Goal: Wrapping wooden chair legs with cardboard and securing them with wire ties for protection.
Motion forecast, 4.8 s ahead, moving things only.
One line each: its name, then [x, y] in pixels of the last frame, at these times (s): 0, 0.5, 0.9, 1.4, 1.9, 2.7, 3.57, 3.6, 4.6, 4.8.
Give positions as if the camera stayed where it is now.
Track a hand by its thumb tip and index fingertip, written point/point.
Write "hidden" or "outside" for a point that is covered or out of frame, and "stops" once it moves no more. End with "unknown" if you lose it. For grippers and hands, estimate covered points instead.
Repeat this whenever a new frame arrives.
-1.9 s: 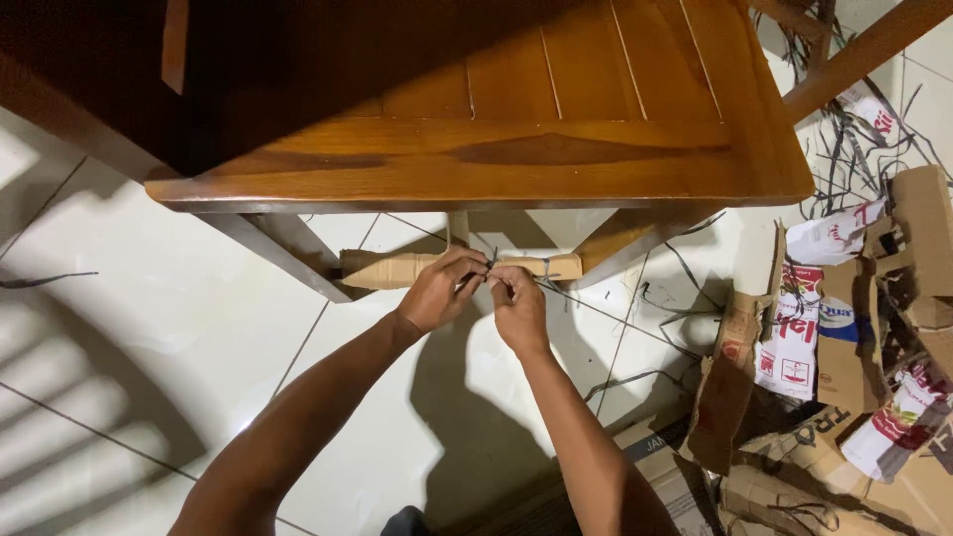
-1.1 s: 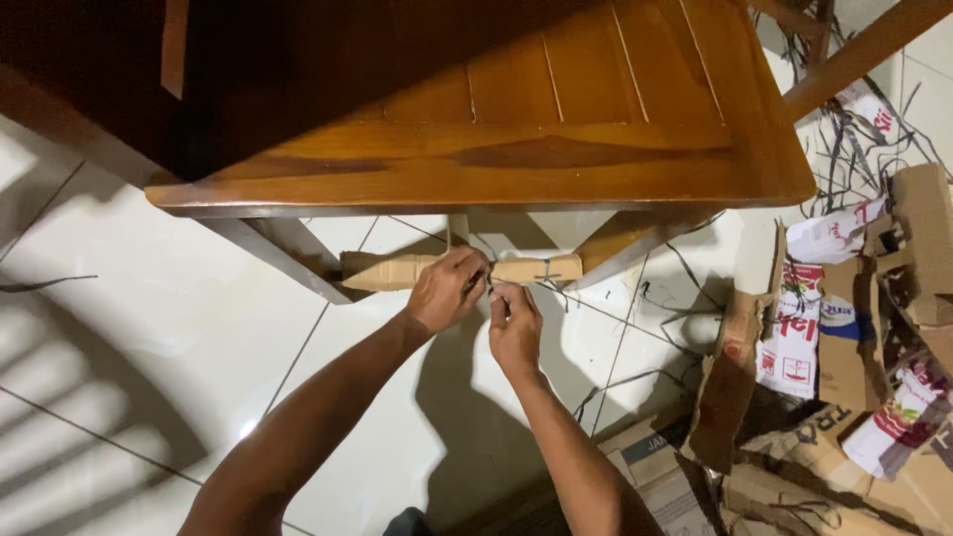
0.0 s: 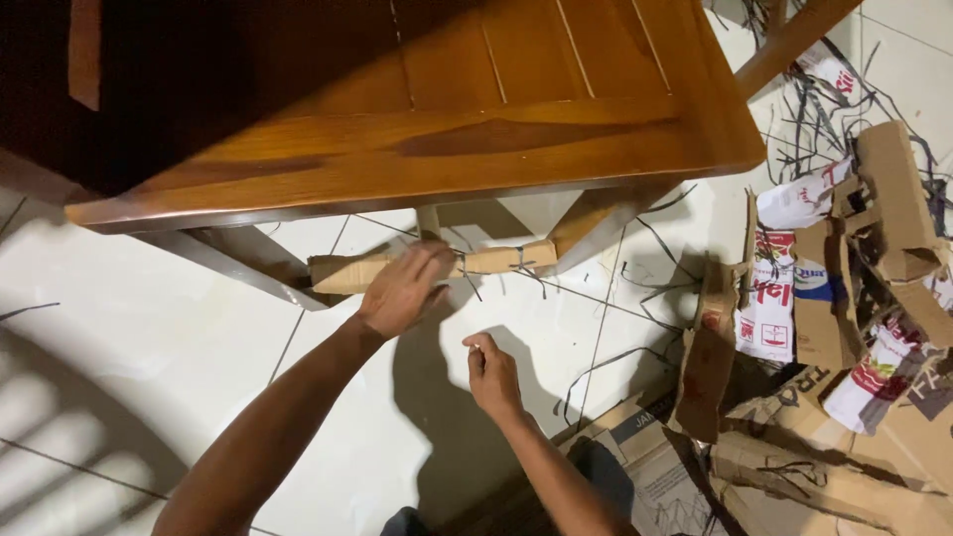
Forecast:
long black tie: [599, 366] [599, 366] [599, 366] [619, 362] [527, 351] [482, 353] [460, 349] stops
left hand: [457, 289]/[443, 269] [387, 280]/[387, 271] [405, 286]/[398, 266] [504, 376]/[505, 365] [530, 358]/[527, 343] [475, 333]/[472, 337] [462, 351]/[461, 352] [460, 351]/[460, 352] [448, 355]/[449, 352] [450, 352]/[449, 349]
right hand: [476, 351]/[468, 345] [490, 364]/[480, 357] [509, 366]/[501, 357] [607, 355]/[614, 351] [529, 358]/[532, 347] [485, 360]/[480, 366] [455, 363]/[466, 362] [454, 363]/[465, 361] [463, 349]/[463, 343] [464, 348]/[463, 342]

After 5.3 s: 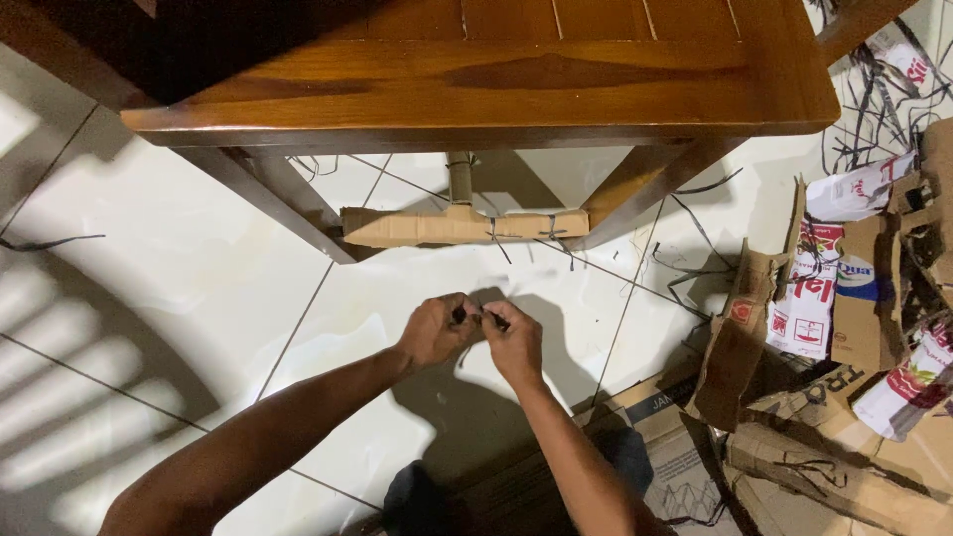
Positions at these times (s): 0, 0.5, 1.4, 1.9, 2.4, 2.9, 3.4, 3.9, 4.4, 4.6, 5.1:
long black tie: [478, 311] [429, 283] [461, 309] [458, 303] [474, 326] [457, 302] [437, 279] [425, 263] [426, 258] [425, 258] [431, 246]
left hand: [469, 324]/[471, 316] [431, 270]/[430, 269] [458, 326]/[455, 324] [463, 314]/[462, 317] [423, 253]/[417, 217] [414, 233]/[406, 235] [415, 238]/[407, 235] [419, 247]/[406, 231] [431, 216]/[429, 228] [426, 224]/[425, 236] [428, 241]/[426, 247]
right hand: [486, 314]/[484, 308] [563, 316]/[545, 318] [480, 311]/[482, 306] [473, 304]/[462, 289] [478, 286]/[474, 286] [455, 284]/[449, 286] [441, 251]/[441, 256] [428, 221]/[435, 245] [435, 237]/[429, 243] [431, 236]/[428, 246] [429, 255]/[426, 254]

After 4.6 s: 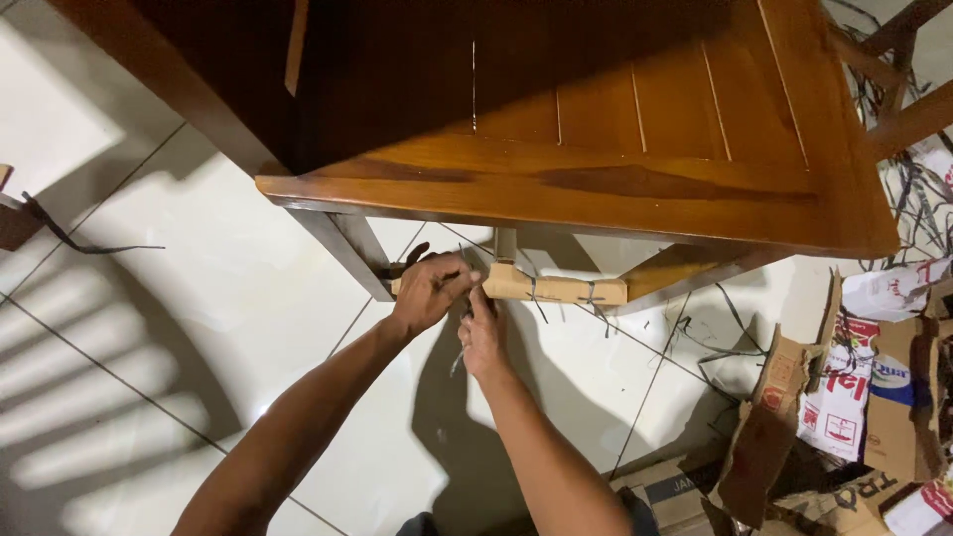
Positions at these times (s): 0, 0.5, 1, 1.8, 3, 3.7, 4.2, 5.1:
long black tie: [468, 305] [478, 296] [479, 342] [480, 334] [481, 299] stops
right hand: [474, 283]/[470, 293] [476, 304]/[473, 304] [468, 300]/[463, 298] [485, 291]/[479, 285] [488, 318]/[480, 301] [482, 311]/[479, 298] [485, 316]/[483, 301] [488, 323]/[476, 316]

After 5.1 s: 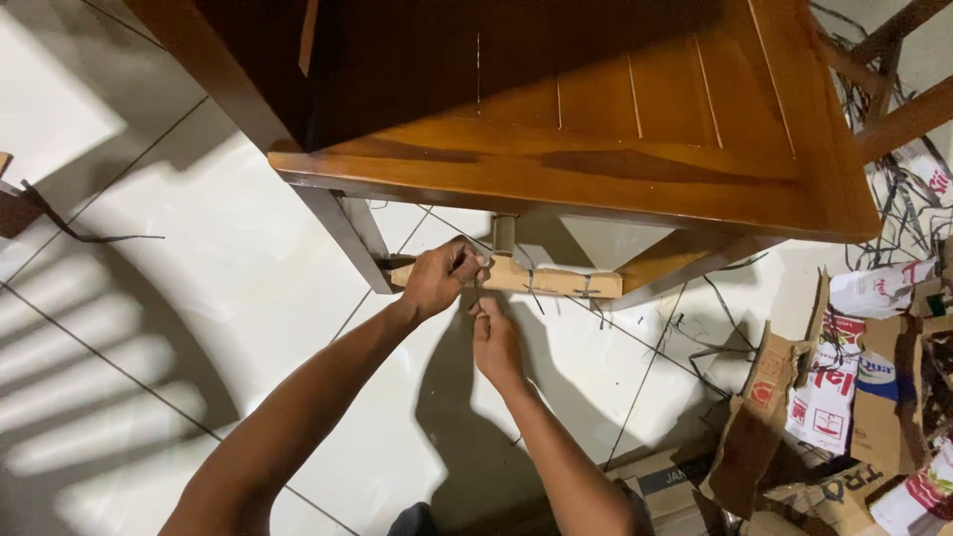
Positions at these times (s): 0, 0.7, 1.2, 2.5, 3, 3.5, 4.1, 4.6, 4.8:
left hand: [479, 256]/[475, 266] [477, 263]/[478, 270] [472, 292]/[475, 295] [471, 282]/[473, 276] [469, 284]/[468, 283] stops
right hand: [485, 316]/[473, 310] [479, 298]/[478, 295] [480, 295]/[475, 281] [480, 283]/[481, 281] [483, 284]/[489, 283] [482, 286]/[478, 280] stops

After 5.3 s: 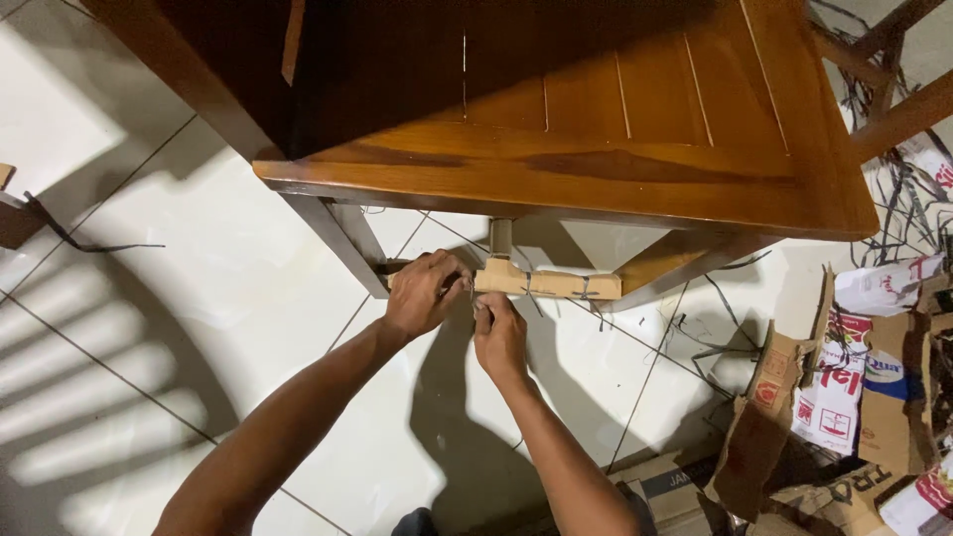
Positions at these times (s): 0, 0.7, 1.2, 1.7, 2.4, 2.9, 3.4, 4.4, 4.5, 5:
long black tie: [475, 302] [475, 302] [497, 361] [509, 377] [496, 377] [507, 380] [490, 328] [432, 350] [428, 341] [418, 309]
left hand: [464, 281]/[462, 279] [471, 272]/[468, 273] [457, 296]/[456, 283] [436, 292]/[432, 273] [440, 290]/[430, 271] [445, 291]/[431, 269] [429, 284]/[435, 268] [389, 319]/[408, 286] [385, 329]/[401, 299] [423, 302]/[425, 303]
right hand: [486, 308]/[482, 303] [482, 312]/[471, 306] [512, 356]/[501, 345] [517, 396]/[523, 392] [502, 383]/[518, 374] [516, 392]/[516, 394] [497, 336]/[491, 324] [444, 363]/[438, 352] [440, 358]/[437, 346] [414, 305]/[418, 294]

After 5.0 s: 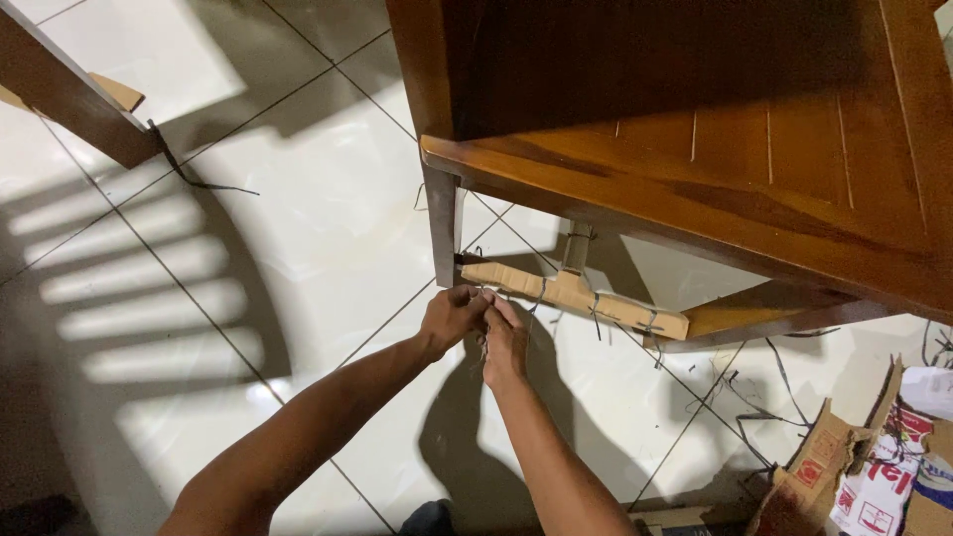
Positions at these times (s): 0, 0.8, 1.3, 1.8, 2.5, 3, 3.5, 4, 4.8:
long black tie: [484, 305] [472, 286] [472, 281] [477, 266] [487, 264] [489, 276] [501, 287] [479, 282] [493, 283]
left hand: [494, 299]/[491, 301] [474, 289]/[481, 285] [482, 292]/[484, 298] [481, 296]/[481, 290] [488, 284]/[485, 284] [483, 284]/[483, 283] [489, 284]/[490, 288] [484, 302]/[483, 306] [486, 306]/[481, 308]
right hand: [482, 301]/[486, 291] [474, 268]/[497, 271] [478, 282]/[489, 269] [486, 263]/[505, 274] [499, 252]/[503, 264] [499, 279]/[484, 286] [518, 281]/[511, 286] [493, 259]/[503, 273] [517, 264]/[513, 265]

